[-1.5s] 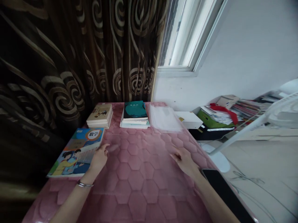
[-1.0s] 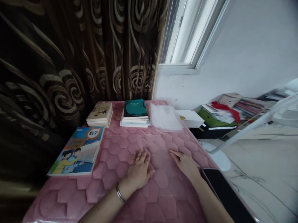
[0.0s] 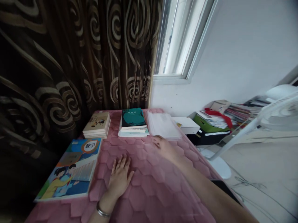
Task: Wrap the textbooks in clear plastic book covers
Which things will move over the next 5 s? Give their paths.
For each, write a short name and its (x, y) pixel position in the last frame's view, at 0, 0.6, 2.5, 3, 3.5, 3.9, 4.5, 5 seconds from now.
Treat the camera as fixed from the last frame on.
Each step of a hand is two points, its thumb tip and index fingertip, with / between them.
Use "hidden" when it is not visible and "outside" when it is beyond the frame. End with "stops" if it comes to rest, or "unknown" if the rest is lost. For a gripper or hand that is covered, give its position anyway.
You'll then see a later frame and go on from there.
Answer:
teal green paperback book: (133, 117) (131, 117) (147, 174) (149, 173) (172, 168) (168, 171) stops
left hand: (131, 171)/(129, 158) (132, 172)/(130, 159) (125, 171)/(127, 162) (125, 170)/(128, 160) (128, 170)/(128, 157) (128, 170)/(128, 158) (153, 207)/(145, 169) (151, 209)/(145, 169)
right hand: (153, 142)/(149, 138) (142, 128)/(139, 125) (154, 157)/(156, 161) (154, 156)/(153, 154) (173, 152)/(171, 151) (169, 156)/(168, 157) (170, 157)/(168, 157) (170, 157)/(168, 150)

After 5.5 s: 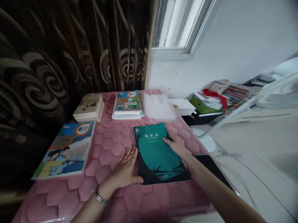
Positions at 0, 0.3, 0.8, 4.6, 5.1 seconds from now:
teal green paperback book: (157, 152) (158, 152) (158, 152) (134, 165) (134, 165)
clear plastic book cover: (128, 152) (128, 153) (128, 153) (133, 132) (131, 132)
left hand: (142, 180)/(138, 149) (143, 182)/(138, 149) (142, 180)/(137, 149) (128, 111)/(130, 110) (114, 117)/(113, 112)

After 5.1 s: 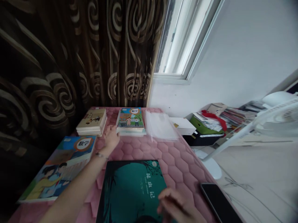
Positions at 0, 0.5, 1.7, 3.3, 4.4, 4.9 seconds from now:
teal green paperback book: (135, 191) (134, 190) (135, 190) (137, 183) (136, 181) (134, 173)
clear plastic book cover: (133, 151) (133, 153) (133, 154) (135, 140) (135, 141) (134, 137)
left hand: (117, 133)/(116, 127) (111, 157)/(111, 153) (114, 215)/(122, 200) (114, 140)/(113, 144) (118, 151)/(117, 147) (112, 147)/(110, 144)
right hand: (162, 196)/(156, 198) outside/(141, 200) (151, 206)/(143, 205) (119, 170)/(116, 155) (119, 169)/(117, 156) (151, 143)/(155, 138)

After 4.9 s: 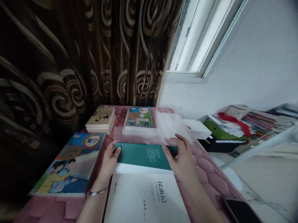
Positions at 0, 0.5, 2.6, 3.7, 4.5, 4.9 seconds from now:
right hand: (165, 146)/(169, 140) (166, 147)/(167, 140) (169, 146)/(171, 151) (173, 155)/(177, 159) (170, 152)/(178, 158) (170, 153)/(173, 159)

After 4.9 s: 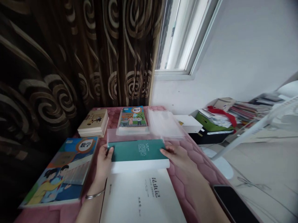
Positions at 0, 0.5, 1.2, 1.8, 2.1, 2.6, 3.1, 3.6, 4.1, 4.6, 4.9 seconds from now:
left hand: (113, 147)/(111, 146) (114, 149)/(111, 146) (115, 148)/(111, 148) (114, 147)/(111, 148) (112, 147)/(111, 150) (115, 149)/(112, 150) (114, 148)/(111, 151) (114, 148)/(111, 151) (114, 148)/(111, 154) stops
right hand: (160, 149)/(164, 155) (158, 149)/(161, 150) (161, 149)/(161, 151) (161, 150)/(162, 153) (161, 150)/(162, 153) (163, 150)/(164, 152) (163, 151)/(164, 158) (162, 151)/(164, 158) stops

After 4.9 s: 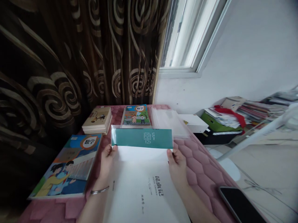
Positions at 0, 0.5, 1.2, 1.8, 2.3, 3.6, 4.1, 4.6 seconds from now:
teal green paperback book: (142, 167) (142, 168) (142, 167) (141, 168) (141, 168) (142, 169) (140, 166) (143, 175)
clear plastic book cover: (142, 131) (141, 132) (142, 131) (141, 132) (141, 132) (141, 134) (138, 134) (137, 142)
left hand: (118, 146)/(115, 151) (118, 146)/(115, 152) (117, 146)/(114, 153) (117, 145)/(115, 152) (117, 146)/(115, 152) (117, 146)/(117, 148) (122, 149)/(116, 146) (121, 161)/(117, 153)
right hand: (168, 150)/(167, 154) (168, 149)/(167, 154) (168, 149)/(167, 152) (168, 149)/(167, 152) (168, 148)/(166, 151) (166, 147)/(164, 149) (160, 142)/(159, 145) (161, 148)/(160, 151)

